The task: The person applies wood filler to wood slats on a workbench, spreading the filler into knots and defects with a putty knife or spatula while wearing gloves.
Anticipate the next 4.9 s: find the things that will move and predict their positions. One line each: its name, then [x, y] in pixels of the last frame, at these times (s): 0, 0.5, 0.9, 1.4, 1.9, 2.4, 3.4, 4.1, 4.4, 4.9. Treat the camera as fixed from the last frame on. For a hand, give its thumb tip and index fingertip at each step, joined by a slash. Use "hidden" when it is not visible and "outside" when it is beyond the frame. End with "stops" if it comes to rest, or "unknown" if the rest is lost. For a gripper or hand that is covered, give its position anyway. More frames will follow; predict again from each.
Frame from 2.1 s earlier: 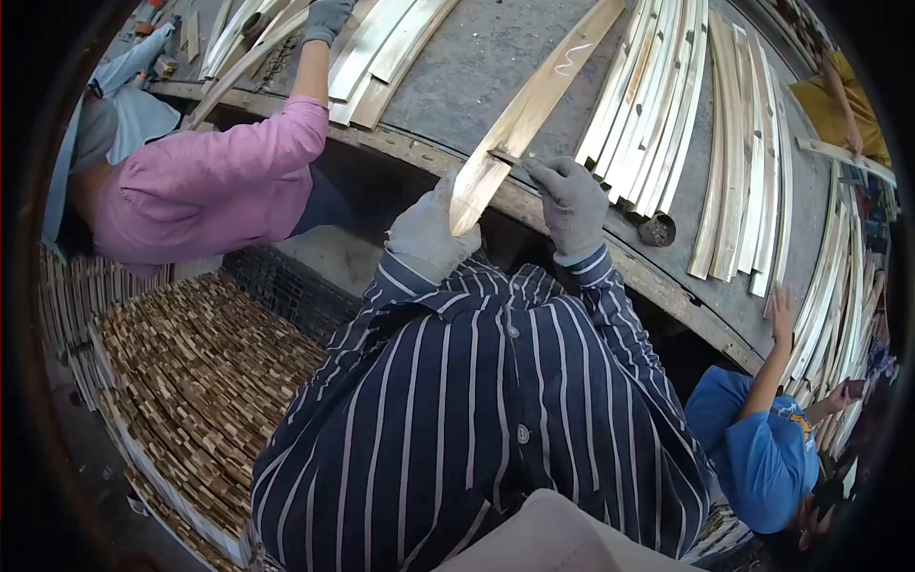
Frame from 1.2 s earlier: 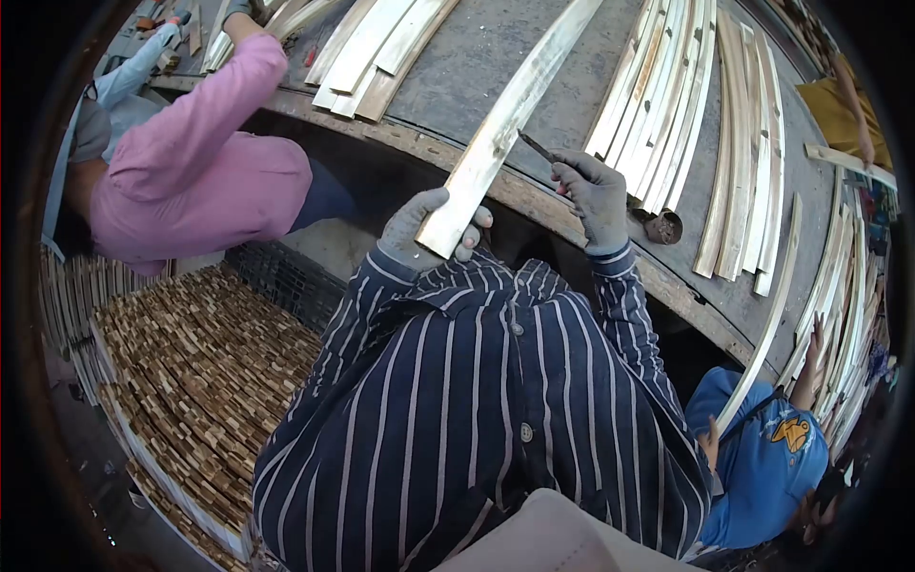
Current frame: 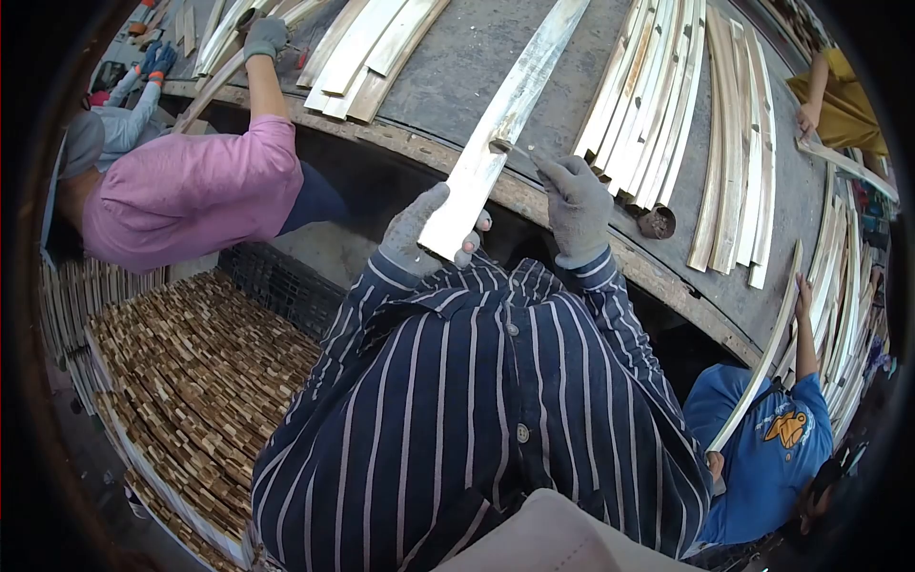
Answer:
curved wood slat with chalk squiggle: [508, 110] [507, 110] [507, 111] [486, 106] [479, 107] [483, 106] [544, 84] [614, 39] [619, 36] [602, 59]
narrow metal putty knife: [520, 150] [514, 163] [505, 167] [518, 152] [466, 152] [470, 156] [562, 161] [611, 181] [608, 176] [601, 174]
right hand: [543, 180]/[534, 163] [539, 186]/[529, 167] [534, 184]/[523, 167] [540, 174]/[533, 156] [499, 173]/[479, 152] [503, 177]/[483, 159] [575, 183]/[577, 167] [620, 203]/[625, 188] [616, 199]/[618, 181] [615, 197]/[617, 181]

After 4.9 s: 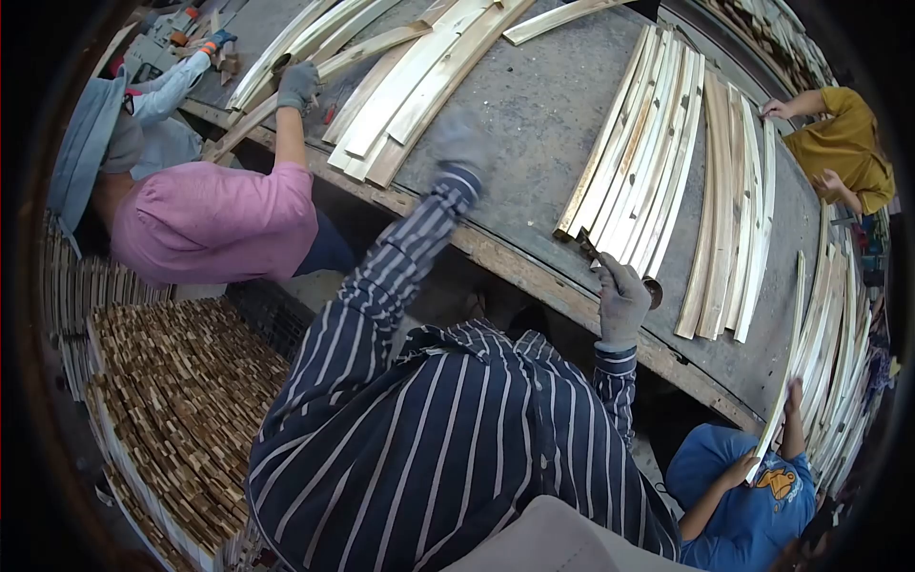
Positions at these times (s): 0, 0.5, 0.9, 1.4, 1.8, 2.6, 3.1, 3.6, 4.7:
pale curved wood slat with yellow streak: [446, 69] [461, 62] [456, 150] [481, 212] [477, 212] [481, 209] [477, 202] [474, 191] [498, 185]
narrow metal putty knife: [590, 250] [590, 252] [572, 244] [508, 213] [526, 214] [518, 219] [494, 207] [472, 196] [663, 241]
left hand: [483, 130]/[466, 109] [415, 140]/[408, 124] [396, 283]/[435, 251] [414, 322]/[460, 304] [411, 320]/[454, 304] [423, 322]/[449, 302] [430, 319]/[437, 294] [411, 298]/[389, 257] [457, 260]/[465, 250]
right hand: [603, 272]/[605, 257] [599, 270]/[601, 256] [583, 262]/[585, 248] [527, 234]/[521, 218] [551, 238]/[537, 224] [541, 232]/[529, 220] [513, 229]/[516, 227] [472, 202]/[474, 192] [676, 255]/[676, 253]

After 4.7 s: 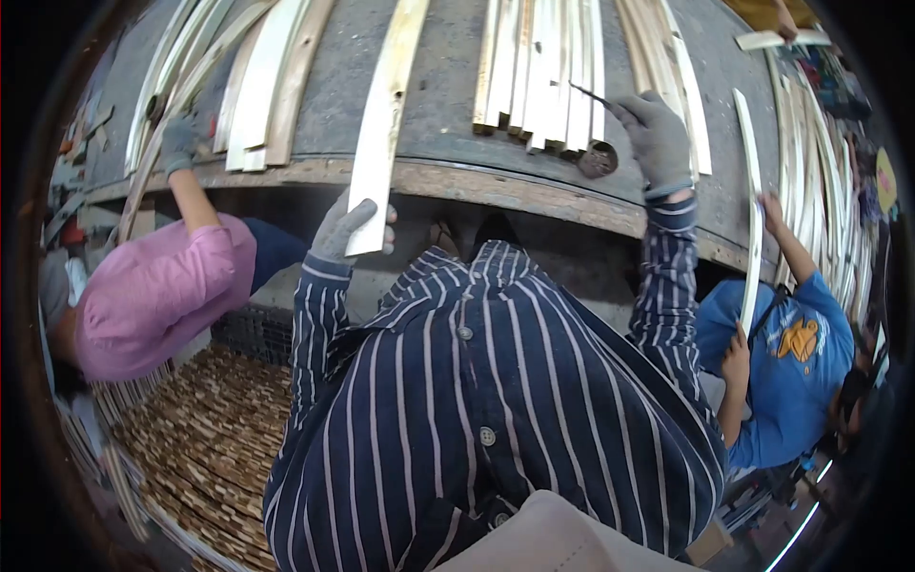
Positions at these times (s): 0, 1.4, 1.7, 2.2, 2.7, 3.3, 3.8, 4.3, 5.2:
pale curved wood slat with yellow streak: [383, 107] [365, 108] [362, 120] [371, 117] [380, 117] [369, 118] [361, 114] stops
narrow metal putty knife: [592, 96] [422, 109] [401, 110] [469, 97] [602, 159] [415, 111] [410, 98] stops
left hand: [371, 202]/[379, 188] [327, 214]/[357, 204] [328, 226]/[357, 215] [341, 226]/[363, 218] [358, 230]/[371, 214] [346, 234]/[366, 215] stops
right hand: [614, 106]/[613, 104] [446, 117]/[442, 106] [427, 122]/[413, 106] [509, 109]/[487, 96] [616, 164]/[619, 163] [446, 121]/[435, 108] [445, 113]/[430, 104] [437, 120]/[423, 107] [445, 115]/[430, 107]

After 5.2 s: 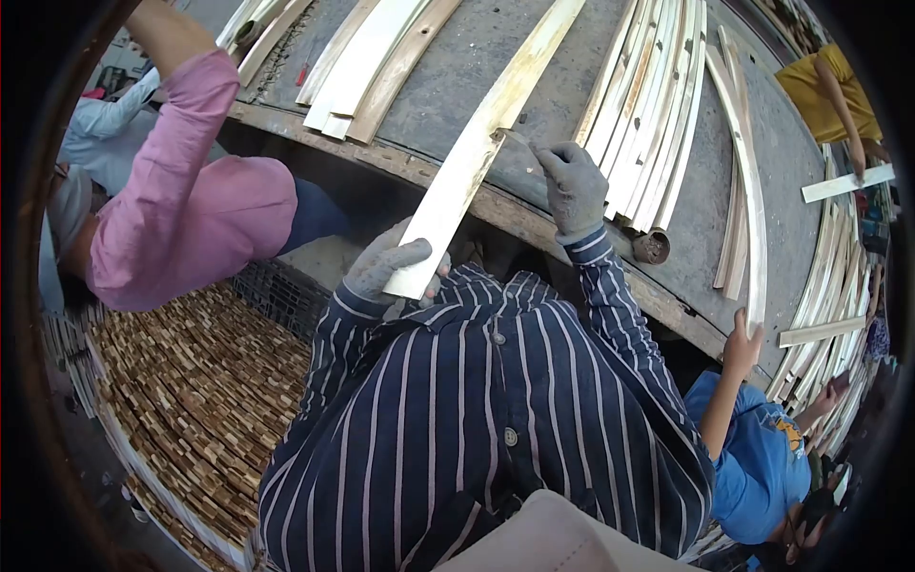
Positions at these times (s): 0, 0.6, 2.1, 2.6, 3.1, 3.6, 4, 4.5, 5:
narrow metal putty knife: [520, 137] [537, 171] [516, 140] [519, 143] [530, 141] [515, 136] [532, 137] [515, 142] [520, 139]
left hand: [428, 242]/[446, 227] [432, 245]/[449, 230] [428, 258]/[440, 221] [433, 261]/[440, 221] [436, 261]/[435, 211] [432, 264]/[438, 220] [434, 262]/[438, 219] [435, 259]/[437, 213] [435, 262]/[436, 212]
right hand: [546, 162]/[535, 149] [563, 182]/[550, 168] [537, 158]/[534, 141] [550, 166]/[535, 150] [557, 163]/[549, 151] [536, 159]/[531, 144] [560, 169]/[549, 151] [538, 167]/[531, 152] [544, 161]/[534, 147]

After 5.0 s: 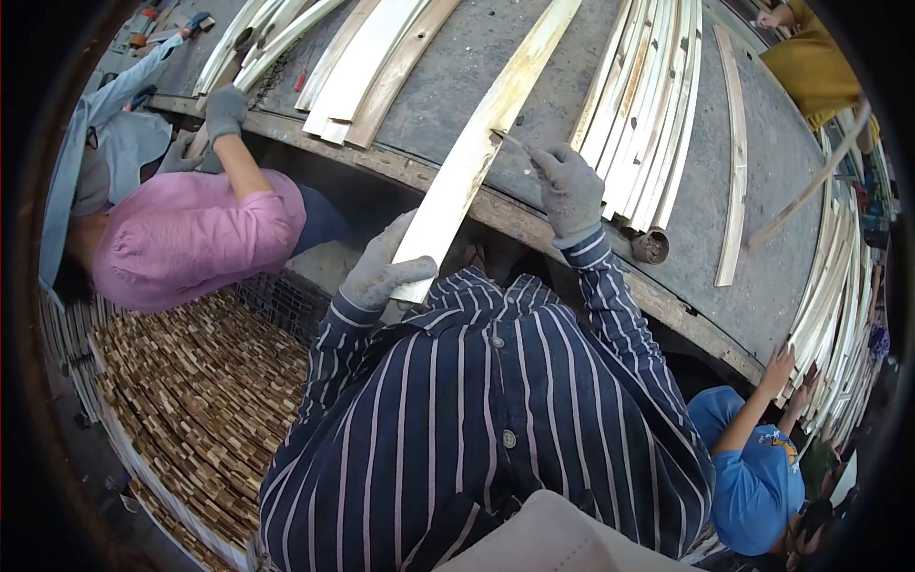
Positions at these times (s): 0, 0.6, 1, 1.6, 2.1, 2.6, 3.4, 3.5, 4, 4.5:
narrow metal putty knife: [516, 142] [516, 153] [509, 141] [514, 140] [506, 148] [689, 240] [644, 228] [601, 194] [476, 144] [651, 187]
left hand: [433, 266]/[434, 216] [431, 265]/[434, 216] [428, 262]/[430, 219] [428, 261]/[431, 219] [429, 262]/[432, 218] [408, 251]/[410, 201] [413, 246]/[389, 196] [408, 251]/[383, 198] [405, 261]/[375, 206] [430, 268]/[411, 240]
right hand: [540, 163]/[530, 150] [534, 171]/[525, 153] [529, 165]/[521, 144] [539, 163]/[528, 149] [529, 172]/[521, 158] [705, 253]/[702, 247] [661, 242]/[660, 241] [619, 202]/[616, 199] [499, 157]/[492, 144] [670, 201]/[667, 188]

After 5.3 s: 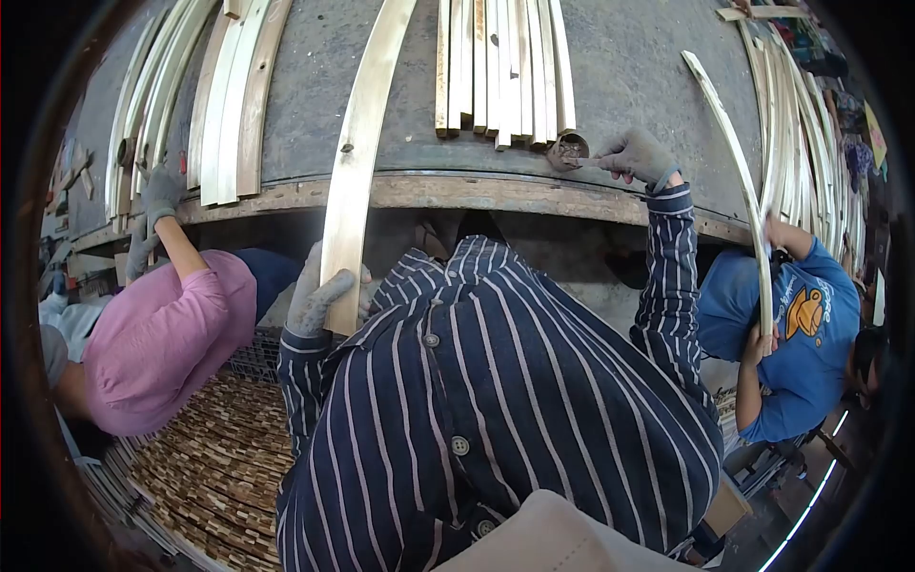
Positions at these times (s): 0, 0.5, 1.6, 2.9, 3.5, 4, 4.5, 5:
pale curved wood slat with yellow streak: [359, 140] [347, 150] [341, 157] [339, 154] [338, 155] [336, 159] stops
narrow metal putty knife: [586, 162] [382, 129] [363, 156] [361, 158] [354, 163] [356, 155] [360, 131] [350, 165]
right hand: [599, 162]/[601, 164] [412, 141]/[399, 128] [396, 158]/[384, 152] [397, 151]/[379, 145] [391, 157]/[364, 151] [393, 155]/[368, 148] [399, 131]/[370, 128] [379, 167]/[359, 157]

